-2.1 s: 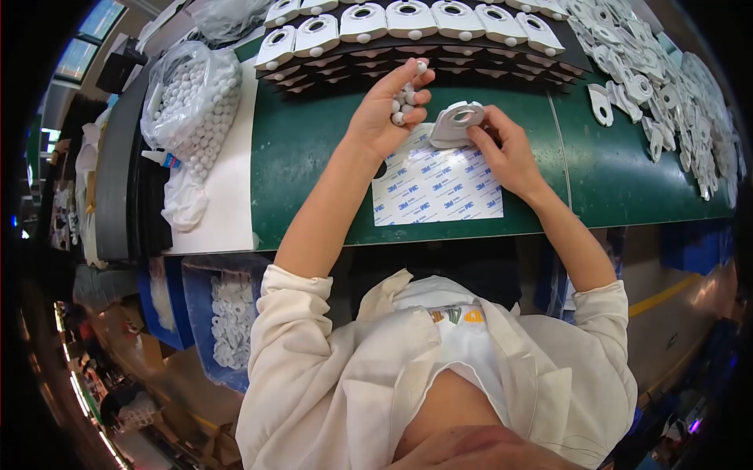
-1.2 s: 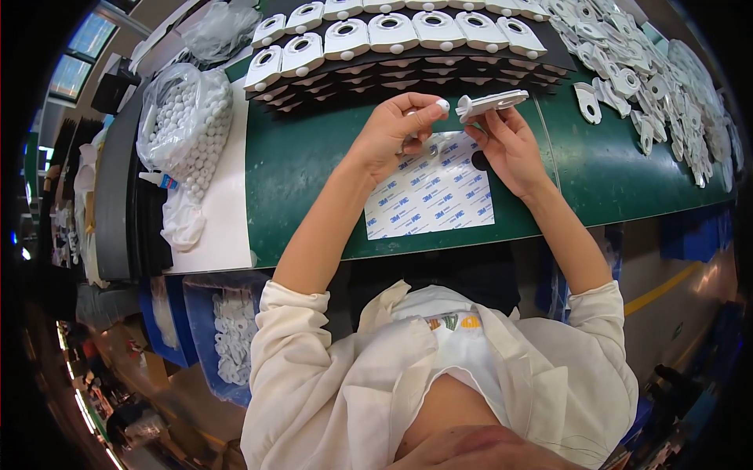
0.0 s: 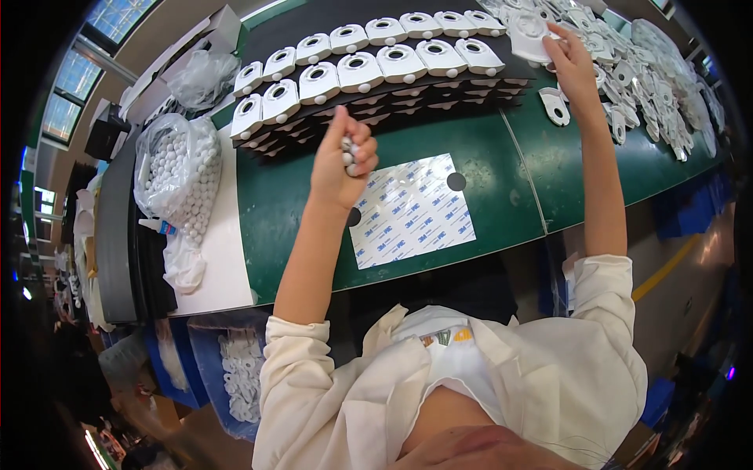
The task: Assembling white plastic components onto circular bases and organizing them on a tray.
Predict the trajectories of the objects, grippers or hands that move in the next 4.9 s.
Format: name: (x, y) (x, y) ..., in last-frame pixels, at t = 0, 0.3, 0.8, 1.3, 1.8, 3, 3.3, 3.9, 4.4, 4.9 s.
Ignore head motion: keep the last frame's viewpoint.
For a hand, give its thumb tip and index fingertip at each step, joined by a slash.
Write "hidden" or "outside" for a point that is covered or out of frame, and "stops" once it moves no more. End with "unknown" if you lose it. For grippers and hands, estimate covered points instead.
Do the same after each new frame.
white plastic plate with round hole: (529, 38) (513, 60) (503, 55) (472, 58) (471, 52) (464, 7) (472, 10) (463, 6) stops
double row of white plastic plates: (356, 56) (356, 56) (356, 56) (366, 61) (368, 54) (362, 13) (361, 16) (361, 9) stops
pile of white plastic plates: (624, 70) (624, 70) (624, 70) (624, 70) (624, 70) (624, 70) (624, 70) (624, 70) (629, 31) (631, 58)
left hand: (335, 109)/(348, 134) (161, 113)/(179, 124) (172, 153)/(166, 154) (301, 116)/(277, 62) (305, 110)/(294, 63) (244, 37)/(245, 42) (246, 49)/(258, 57) (223, 70)/(224, 69) (244, 261)/(218, 257) (231, 260)/(208, 264)
right hand: (549, 38)/(547, 25) (526, 52)/(520, 48) (501, 46)/(508, 9) (463, 81)/(450, 30) (462, 76)/(446, 27) outside outside (478, 4)/outside (501, 42)/(499, 38) (573, 21)/(583, 11)

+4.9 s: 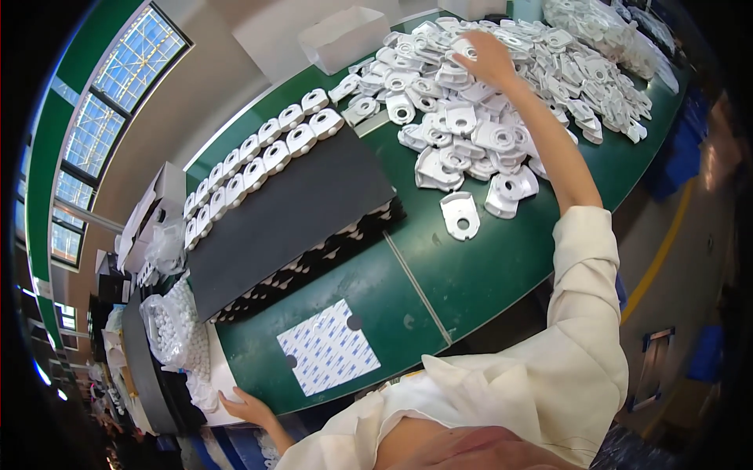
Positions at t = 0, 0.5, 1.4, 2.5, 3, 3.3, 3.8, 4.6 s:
pile of white plastic plates: (500, 100) (486, 107) (476, 122) (477, 125) (489, 123) stops
white plastic plate with round hole: hidden hidden hidden hidden (432, 67) (473, 134) (432, 195) (428, 269)
left hand: (233, 389)/(218, 393) (232, 397)/(219, 402) (238, 419)/(234, 415) (135, 421)/(146, 411) (239, 406)/(250, 389) (240, 407)/(252, 386) (241, 410)/(249, 393) (246, 403)/(252, 388)
right hand: (456, 55)/(464, 34) (484, 61)/(492, 55) (631, 99)/(652, 110) (484, 61)/(476, 49) (436, 75)/(440, 74) (469, 133)/(470, 111) (437, 201)/(440, 186) (449, 267)/(432, 252)

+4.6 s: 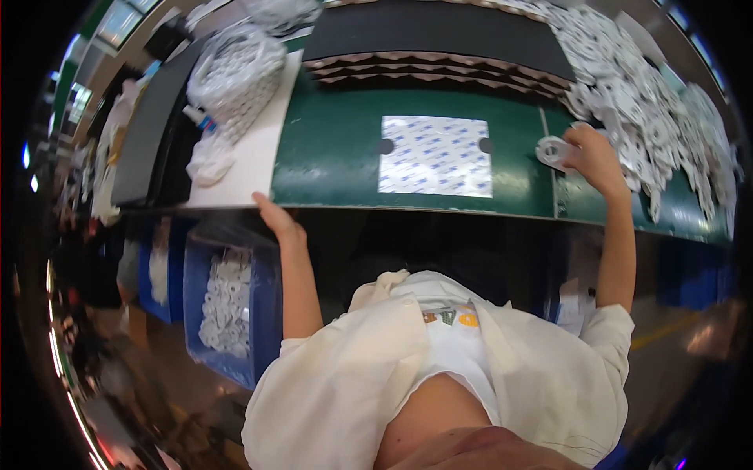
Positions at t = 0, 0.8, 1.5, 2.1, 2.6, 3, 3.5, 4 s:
white plastic plate with round hole: (557, 153) (546, 112) (539, 110) (473, 107) (454, 116) (456, 115) (482, 98) (493, 89)
handful of small white balls: hidden hidden hidden (408, 81) (418, 95) (416, 98) (418, 105) (426, 118)
left hand: (253, 195)/(267, 186) (243, 62)/(220, 67) (213, 63)/(205, 63) (410, 48)/(432, 54) (427, 65)/(439, 70) (429, 70)/(439, 69) (434, 70)/(442, 77) (454, 92)/(461, 92)
right hand: (573, 162)/(570, 141) (555, 122)/(558, 127) (549, 121)/(553, 128) (484, 119)/(478, 107) (465, 124)/(462, 117) (465, 124)/(464, 118) (479, 111)/(473, 102) (497, 96)/(485, 88)

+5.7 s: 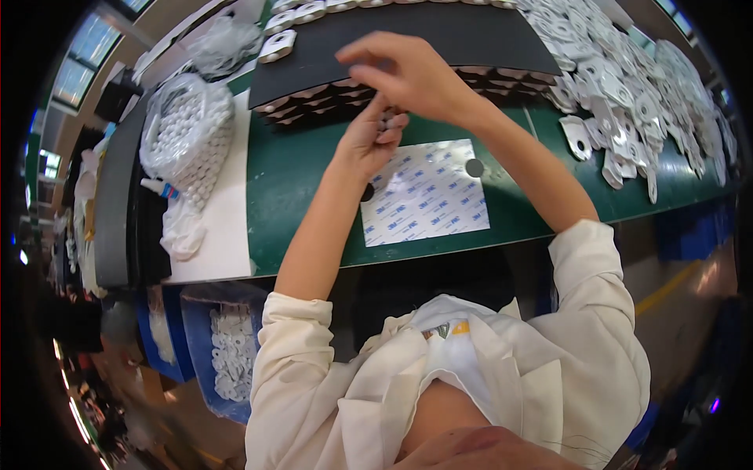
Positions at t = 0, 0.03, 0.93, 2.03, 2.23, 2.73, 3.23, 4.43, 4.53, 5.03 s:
handful of small white balls: (386, 120) (392, 118) (402, 128) (396, 119) (396, 123) (399, 121) (414, 121) (401, 115) (397, 119) (399, 123)
white plastic plate with round hole: (576, 136) (576, 136) (536, 177) (443, 145) (446, 143) (451, 136) (486, 104) (336, 24) (327, 29) (325, 30)
left hand: (379, 88)/(398, 99) (383, 85)/(403, 97) (417, 94)/(423, 84) (398, 82)/(414, 84) (406, 86)/(416, 82) (419, 96)/(420, 85) (453, 126)/(448, 109) (392, 84)/(411, 90) (392, 89)/(411, 91) (400, 86)/(412, 89)
right hand: (357, 66)/(350, 54) (390, 74)/(381, 62) (548, 194)/(545, 166) (460, 148)/(456, 141) (463, 147)/(459, 141) (464, 141)/(457, 132) (488, 114)/(476, 102) (337, 12)/(341, 19) (338, 14)/(342, 21) (456, 33)/(448, 11)

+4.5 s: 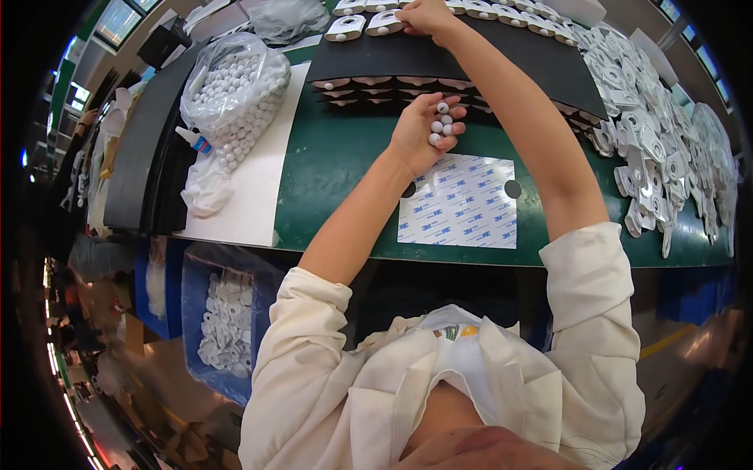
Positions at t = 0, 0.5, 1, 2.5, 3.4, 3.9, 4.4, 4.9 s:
white plastic plate with round hole: hidden hidden hidden (656, 211) (589, 233) (485, 154) (489, 158) (520, 140)
left hand: (442, 95)/(459, 101) (451, 94)/(461, 99) (459, 96)/(468, 97) (448, 100)/(458, 94) (474, 104)/(477, 105) (466, 98)/(471, 98) (466, 102)/(471, 94) (480, 119)/(479, 108)
right hand: (400, 11)/(402, 19) (514, 55)/(510, 33) (612, 195)/(623, 182) (577, 294)/(600, 298) (596, 231)/(596, 221) (496, 163)/(490, 155) (499, 164)/(496, 158) (517, 147)/(508, 138)

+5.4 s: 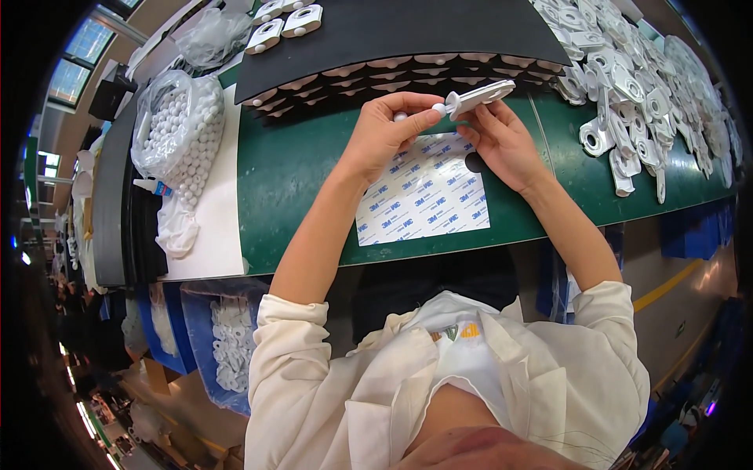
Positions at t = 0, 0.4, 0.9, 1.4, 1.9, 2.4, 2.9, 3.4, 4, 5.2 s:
handful of small white balls: (401, 117) (404, 118) (382, 116) (389, 124) (390, 122) (388, 126) (382, 120) (383, 119) (381, 122) (401, 115)
white plastic plate with round hole: (480, 99) (472, 102) (360, 2) (337, 13) stops
white plastic plate with round hole: hidden hidden hidden hidden hidden (593, 107) (451, 121) (435, 131) (434, 137) (479, 97)
left hand: (440, 116)/(439, 106) (456, 139)/(446, 111) (359, 64)/(404, 75) (401, 102)/(403, 81) (392, 77)/(410, 92) (407, 85)/(412, 77) (398, 78)/(407, 74) (396, 79)/(405, 77) (398, 83)/(405, 71) (436, 111)/(432, 103)
right hand: (485, 105)/(468, 94) (478, 111)/(463, 102) outside (367, 1)/outside (600, 97)/(619, 85) (599, 113)/(586, 99) (453, 138)/(447, 125) (452, 136)/(445, 125) (451, 138)/(446, 130) (484, 103)/(470, 90)

